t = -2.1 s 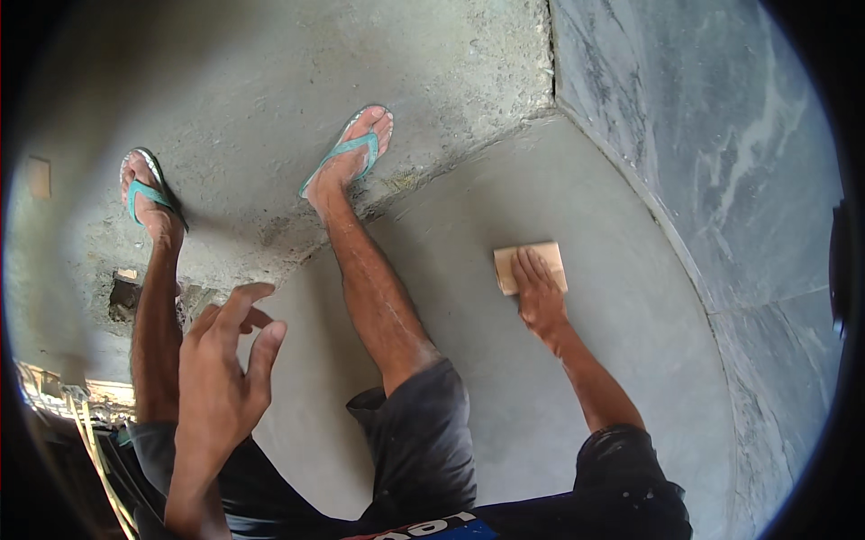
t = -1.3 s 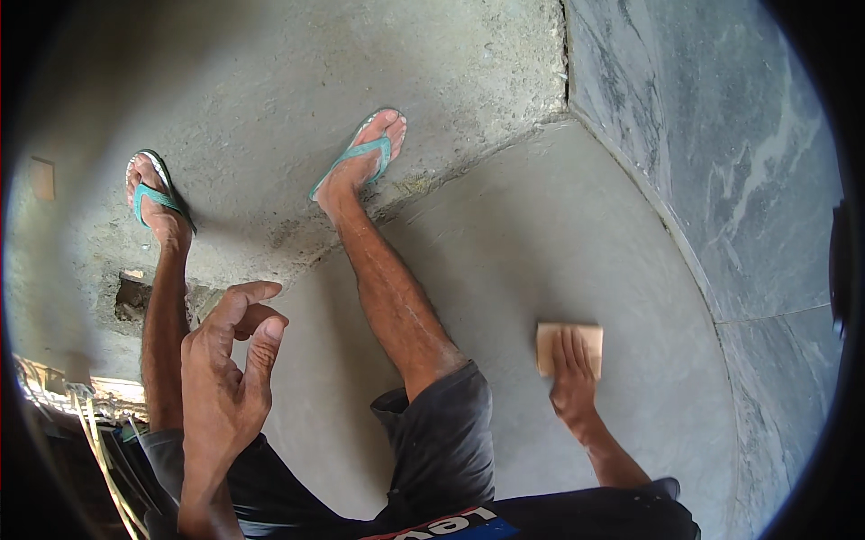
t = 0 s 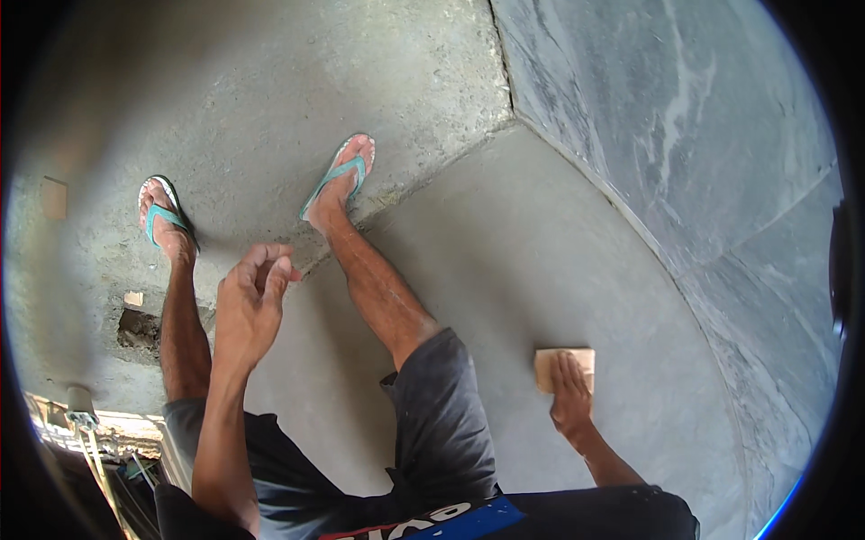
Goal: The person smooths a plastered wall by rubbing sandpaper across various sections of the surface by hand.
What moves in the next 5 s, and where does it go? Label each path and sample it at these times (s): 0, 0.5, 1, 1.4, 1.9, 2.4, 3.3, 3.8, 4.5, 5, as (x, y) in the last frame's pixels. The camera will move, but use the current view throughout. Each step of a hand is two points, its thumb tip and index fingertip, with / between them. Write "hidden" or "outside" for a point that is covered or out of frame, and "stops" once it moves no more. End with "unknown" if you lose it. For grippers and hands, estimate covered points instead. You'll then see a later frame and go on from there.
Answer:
folded tan sandpaper: (564, 371) (529, 215) (542, 237) (573, 360) (521, 257) (566, 215) (547, 209) (543, 196) (532, 192) (608, 273)
left hand: (286, 259)/(285, 258) (300, 236)/(299, 240) (312, 224)/(312, 233) (293, 226)/(300, 232) (295, 219)/(300, 227) (305, 213)/(308, 225) (300, 212)/(303, 222) (303, 210)/(306, 219) stops
right hand: (560, 381)/(554, 350) (526, 239)/(521, 213) (538, 260)/(532, 228) (568, 368)/(558, 341) (519, 277)/(514, 251) (559, 239)/(559, 206) (548, 228)/(544, 201) (533, 218)/(532, 192) (523, 214)/(524, 188) (598, 287)/(605, 256)

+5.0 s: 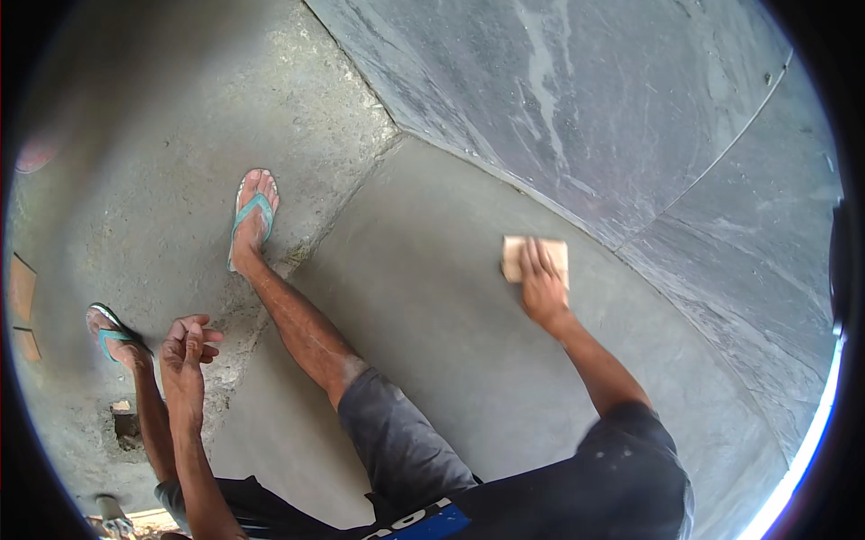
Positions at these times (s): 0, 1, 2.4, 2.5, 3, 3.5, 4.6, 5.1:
folded tan sandpaper: (535, 262) (500, 255) (567, 330) (559, 299) (575, 303) (594, 320) (604, 305) (536, 257)
left hand: (194, 321)/(208, 322) (187, 323)/(199, 324) (197, 317)/(209, 317) (200, 312)/(212, 313) (193, 316)/(206, 315) (183, 316)/(196, 313) (176, 313)/(189, 310) (178, 311)/(190, 306)
right hand: (529, 279)/(526, 245) (486, 267)/(493, 237) (552, 341)/(553, 302) (548, 314)/(551, 275) (564, 317)/(571, 281) (580, 336)/(587, 300) (596, 321)/(602, 285) (529, 274)/(537, 245)

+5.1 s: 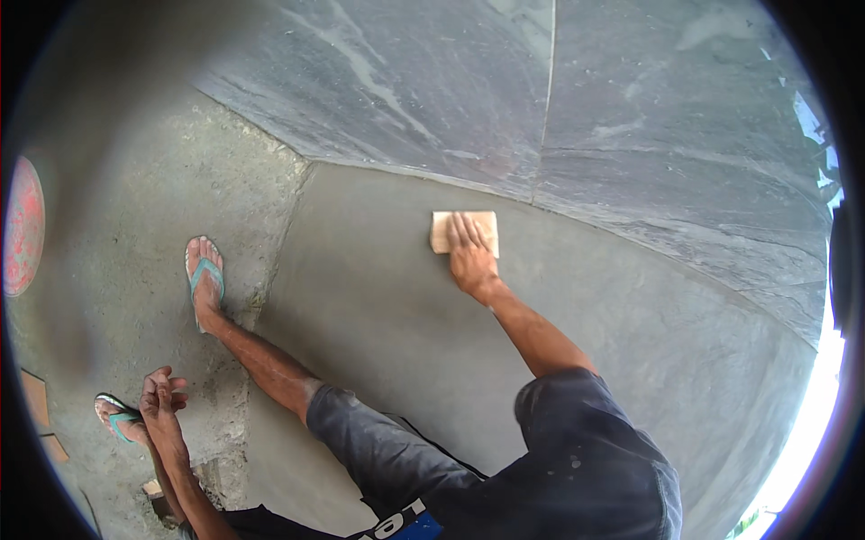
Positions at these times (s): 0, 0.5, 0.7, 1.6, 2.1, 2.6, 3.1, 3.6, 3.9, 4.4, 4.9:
folded tan sandpaper: (464, 234) (450, 210) (431, 213) (543, 281) (552, 301) (466, 264) (427, 219) (549, 308) (469, 259) (532, 251) (648, 318)
left hand: (158, 376)/(169, 370) (163, 370)/(173, 367) (161, 378)/(171, 371) (157, 372)/(166, 363) (148, 376)/(157, 366) (136, 389)/(146, 378) (148, 379)/(159, 373) (153, 376)/(163, 368) (147, 374)/(155, 365) (151, 369)/(158, 360) (156, 366)/(163, 358)
right hand: (462, 252)/(462, 222) (437, 222)/(442, 195) (429, 234)/(427, 205) (543, 305)/(534, 270) (550, 316)/(540, 280) (471, 284)/(453, 256) (431, 253)/(414, 214) (543, 329)/(534, 288) (475, 286)/(464, 252) (526, 283)/(520, 242) (633, 335)/(641, 297)

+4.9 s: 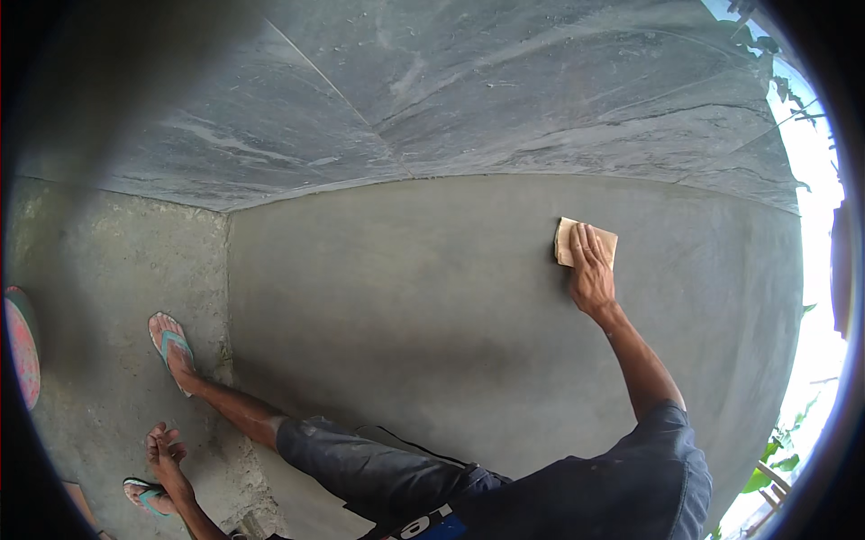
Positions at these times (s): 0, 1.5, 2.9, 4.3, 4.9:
folded tan sandpaper: (585, 244) (551, 238) (635, 238) (510, 256) (580, 222)
left hand: (155, 433)/(160, 425) (139, 435)/(144, 424) (139, 412)/(139, 403) (131, 510)/(117, 503) (108, 498)/(84, 478)
right hand: (576, 266)/(569, 226) (557, 251)/(555, 215) (614, 250)/(633, 222) (503, 267)/(510, 237) (579, 226)/(588, 203)

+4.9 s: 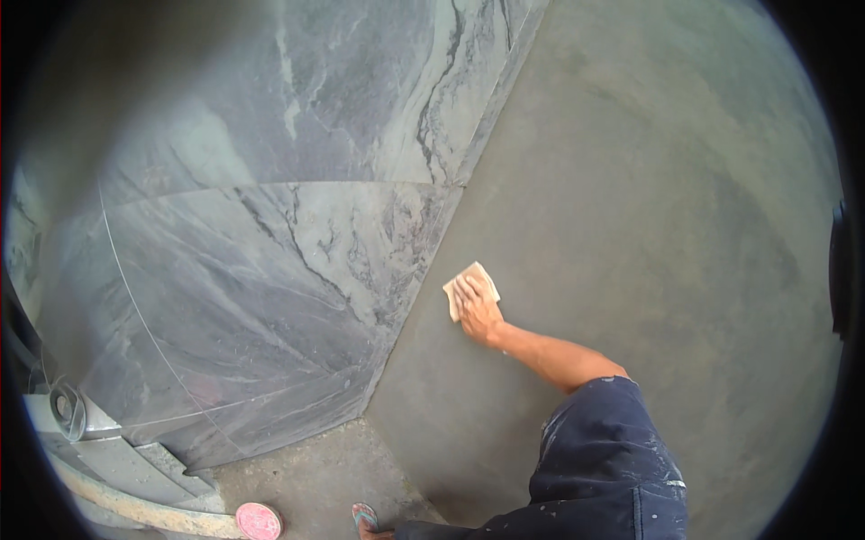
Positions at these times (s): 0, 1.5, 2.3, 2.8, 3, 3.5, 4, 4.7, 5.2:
folded tan sandpaper: (470, 290) (555, 105) (516, 216) (556, 154) (540, 191) (539, 205) (540, 270) (497, 413) (466, 482)
left hand: outside (268, 106)/(238, 66) (267, 110)/(245, 72) (264, 110)/(241, 72) (265, 105)/(244, 68) (259, 114)/(244, 76) (258, 115)/(244, 79) (250, 114)/(239, 80) (258, 98)/(251, 57)
right hand: (470, 295)/(465, 270) (544, 136)/(529, 112) (520, 221)/(503, 195) (559, 174)/(541, 138) (545, 210)/(531, 174) (540, 216)/(523, 183) (541, 280)/(523, 248) (438, 444)/(429, 426) (465, 490)/(466, 483)

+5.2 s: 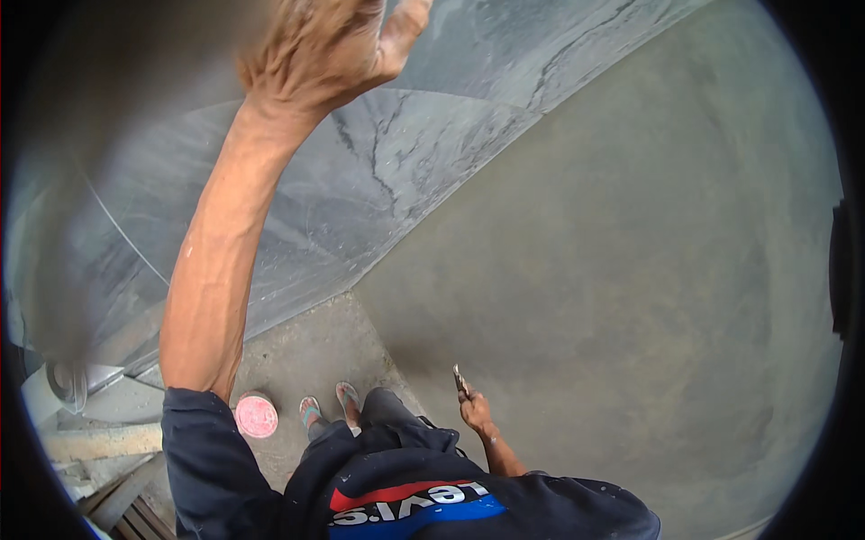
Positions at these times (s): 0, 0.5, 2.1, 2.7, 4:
folded tan sandpaper: (461, 383) (545, 257) (442, 415) (420, 418) (421, 379)
left hand: outside (344, 125)/(313, 65) (430, 422)/(440, 421) (432, 423)/(435, 422) (431, 383)/(421, 379)
right hand: (460, 392)/(459, 384) (542, 282)/(542, 255) (463, 441)/(466, 434) (446, 432)/(442, 432) (471, 447)/(468, 432)

